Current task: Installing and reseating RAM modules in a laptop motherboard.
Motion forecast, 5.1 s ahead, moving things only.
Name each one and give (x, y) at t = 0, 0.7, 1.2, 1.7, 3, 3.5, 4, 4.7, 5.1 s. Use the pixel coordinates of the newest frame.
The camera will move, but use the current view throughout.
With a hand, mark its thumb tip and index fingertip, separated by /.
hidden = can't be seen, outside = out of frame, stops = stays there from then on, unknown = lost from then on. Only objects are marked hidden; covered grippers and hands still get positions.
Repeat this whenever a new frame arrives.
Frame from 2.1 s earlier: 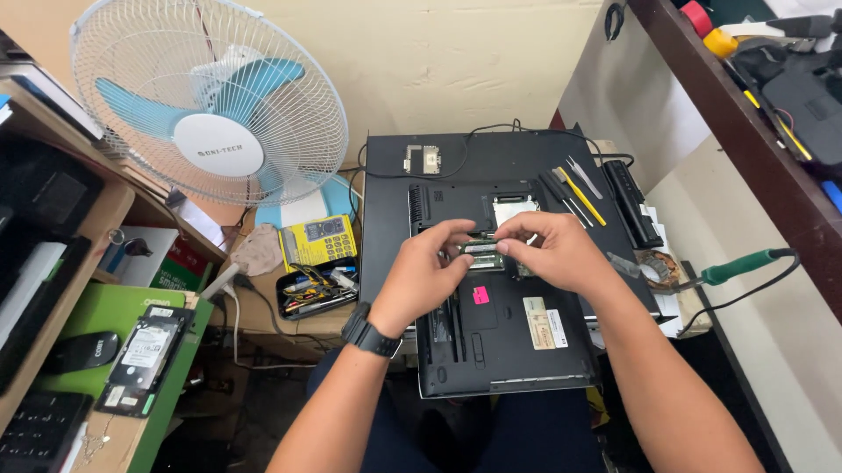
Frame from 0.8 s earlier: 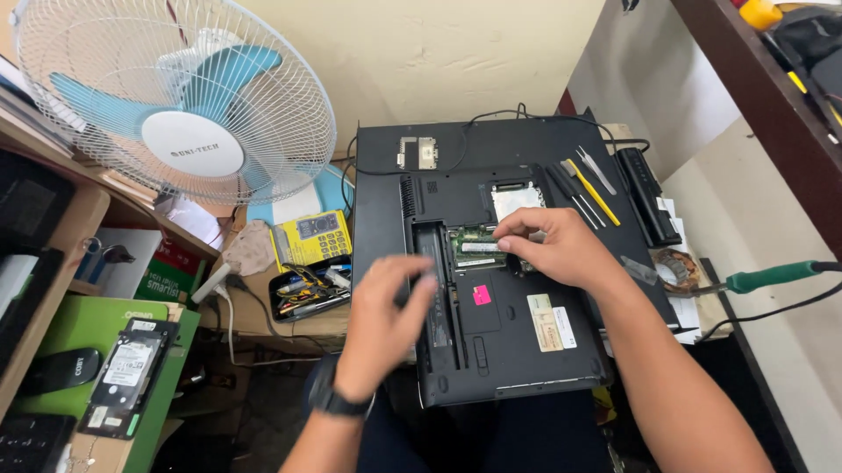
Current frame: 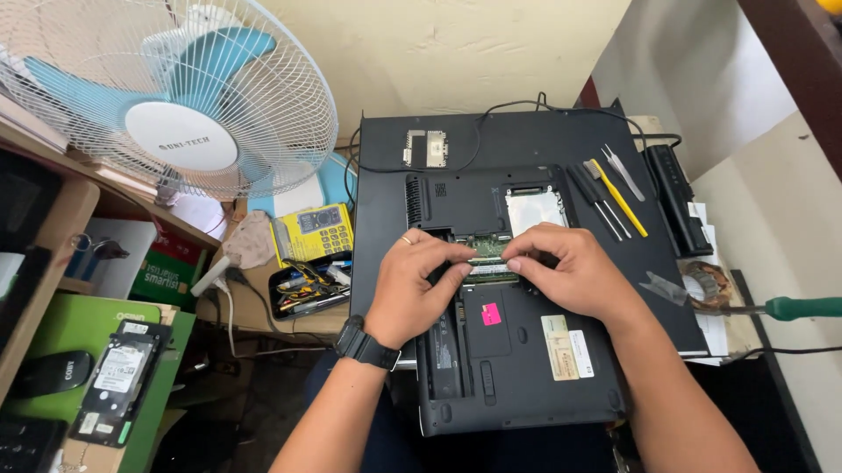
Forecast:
left hand: (466, 263)/(474, 252) (464, 268)/(474, 258) (464, 268)/(474, 259) (462, 266)/(474, 260) (463, 259)/(471, 252) (462, 261)/(471, 256) (462, 261)/(472, 252) (457, 256)/(471, 249) (445, 251)/(468, 241)
right hand: (512, 262)/(503, 261) (509, 265)/(501, 266) (505, 268)/(501, 264) (507, 269)/(501, 267) (499, 257)/(493, 255) (499, 258)/(492, 258) (498, 259)/(492, 258) (497, 250)/(492, 255) (500, 245)/(490, 251)

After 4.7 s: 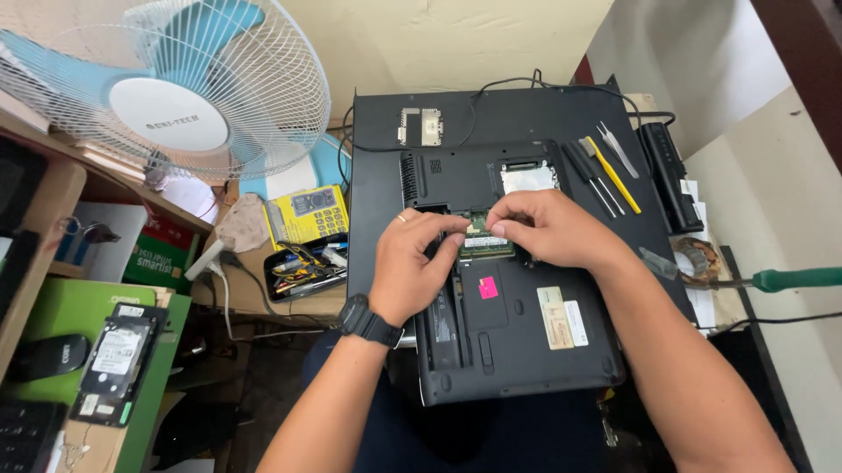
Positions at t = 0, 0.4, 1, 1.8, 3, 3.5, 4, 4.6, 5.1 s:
black laptop: (508, 265) (508, 265) (508, 265) (508, 265) (497, 270) (425, 311) (416, 311) (422, 276) (427, 295)
green RAM module with white label: (484, 238) (484, 232) (497, 227) (512, 182) (501, 140) (538, 213) (557, 297) (531, 319) (488, 242)
left hand: (457, 231)/(470, 224) (445, 227)/(468, 216) (432, 222)/(451, 200) (433, 221)/(445, 195) (477, 375)/(500, 362) (294, 360)/(312, 339) (329, 273)/(315, 255) (340, 209)/(331, 189) (387, 244)/(385, 231)
right hand: (495, 226)/(490, 231) (499, 220)/(489, 227) (517, 213)/(505, 220) (533, 184)/(522, 171) (510, 137)/(518, 148) (551, 221)/(551, 218) (570, 308)/(562, 302) (547, 321)/(538, 320) (498, 253)/(492, 243)

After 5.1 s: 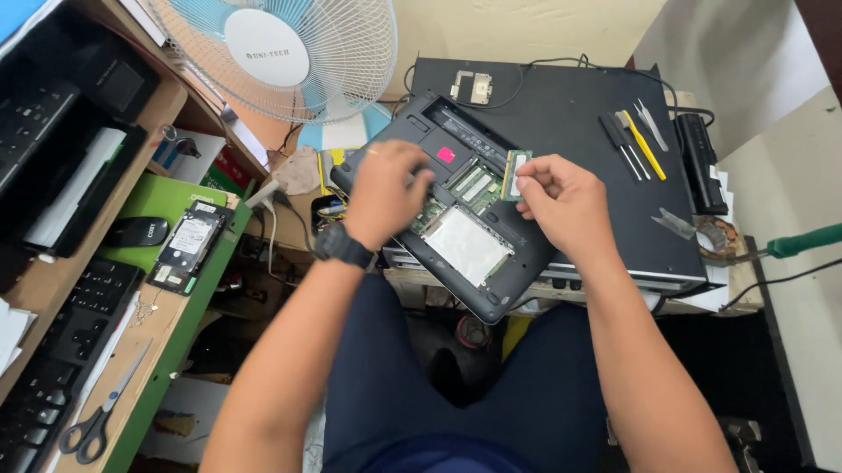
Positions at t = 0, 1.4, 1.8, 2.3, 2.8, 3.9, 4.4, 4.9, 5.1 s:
green RAM module with white label: (517, 175) (496, 165) (499, 165) (486, 168) (470, 166) (475, 182) stops
left hand: (428, 172)/(428, 160) (457, 193)/(458, 191) (450, 190)/(453, 184) (445, 181)/(448, 172) (450, 180)/(453, 168) (459, 200)/(459, 188) (462, 199)/(452, 180) stops
right hand: (525, 181)/(520, 173) (531, 155)/(520, 141) (518, 168)/(502, 152) (509, 166)/(501, 157) (498, 161)/(492, 151) (501, 176)/(495, 173) (499, 172)/(493, 174) (490, 173)/(493, 177) (490, 174)/(496, 179)

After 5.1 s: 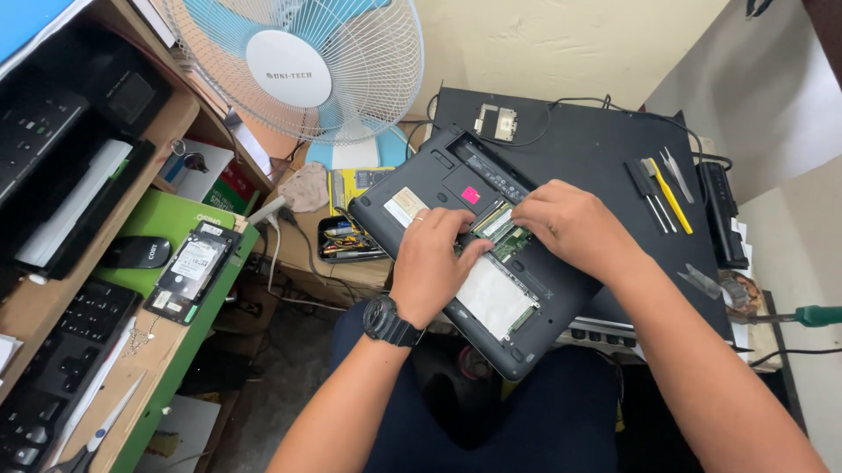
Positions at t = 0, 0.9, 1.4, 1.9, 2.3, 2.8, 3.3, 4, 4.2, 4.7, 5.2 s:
left hand: (488, 242)/(472, 220) (487, 242)/(471, 221) (487, 241)/(473, 220) (487, 241)/(474, 222) (486, 242)/(475, 223) (487, 240)/(477, 226) (485, 240)/(486, 239) (489, 243)/(488, 244) (487, 243)/(487, 244) (475, 244)/(473, 216) (488, 240)/(470, 202)

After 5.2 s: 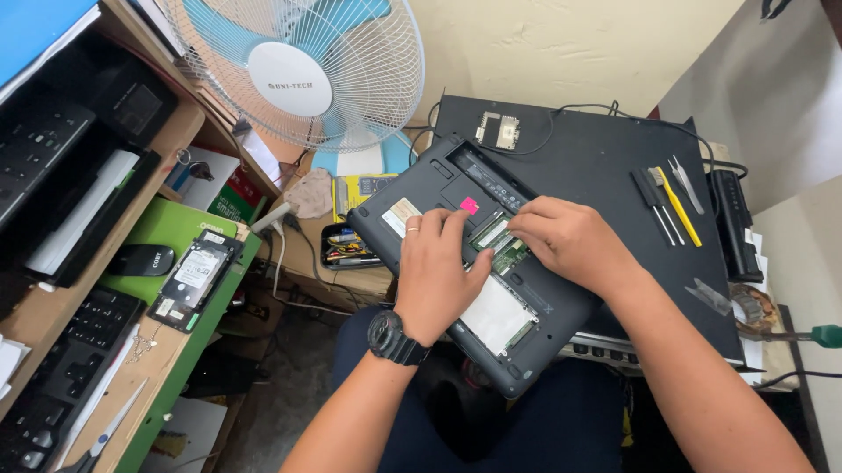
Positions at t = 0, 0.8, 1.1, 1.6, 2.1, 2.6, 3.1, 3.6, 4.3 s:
left hand: (484, 253)/(466, 215) (484, 252)/(464, 220) (482, 249)/(464, 220) (483, 249)/(465, 220) (480, 249)/(464, 219) (480, 250)/(464, 217) (479, 253)/(465, 217) (490, 286)/(484, 250) (491, 288)/(483, 254)
right hand: (515, 228)/(513, 231) (517, 224)/(506, 224) (518, 226)/(507, 222) (518, 230)/(508, 226) (519, 226)/(508, 218) (515, 228)/(508, 214) (527, 217)/(515, 211) (544, 213)/(513, 220) (535, 221)/(512, 236)

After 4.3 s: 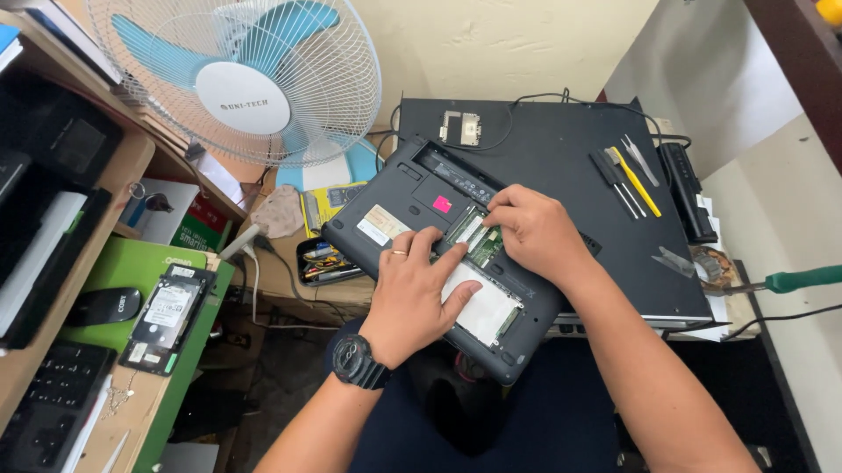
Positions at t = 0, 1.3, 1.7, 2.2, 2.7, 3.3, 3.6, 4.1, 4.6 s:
black laptop: (455, 252) (455, 252) (455, 252) (467, 252) (470, 261) (498, 247) (498, 241) (498, 246) (506, 240)
green RAM module with white label: (470, 230) (469, 232) (469, 232) (471, 228) (472, 236) (497, 222) (497, 217) (496, 222) (505, 215)
left hand: (476, 282)/(462, 250) (456, 278)/(440, 232) (369, 201)/(358, 183) (382, 196)/(365, 191) (368, 243)/(350, 260) (429, 300)/(378, 264) (433, 297)/(380, 262) (423, 288)/(382, 255) (495, 279)/(458, 224)
right hand: (507, 211)/(488, 229) (503, 209)/(490, 204) (504, 205)/(490, 201) (567, 351)/(579, 318) (564, 303)/(596, 266) (589, 232)/(618, 218) (582, 230)/(617, 213) (611, 237)/(613, 223) (612, 234)/(620, 217)

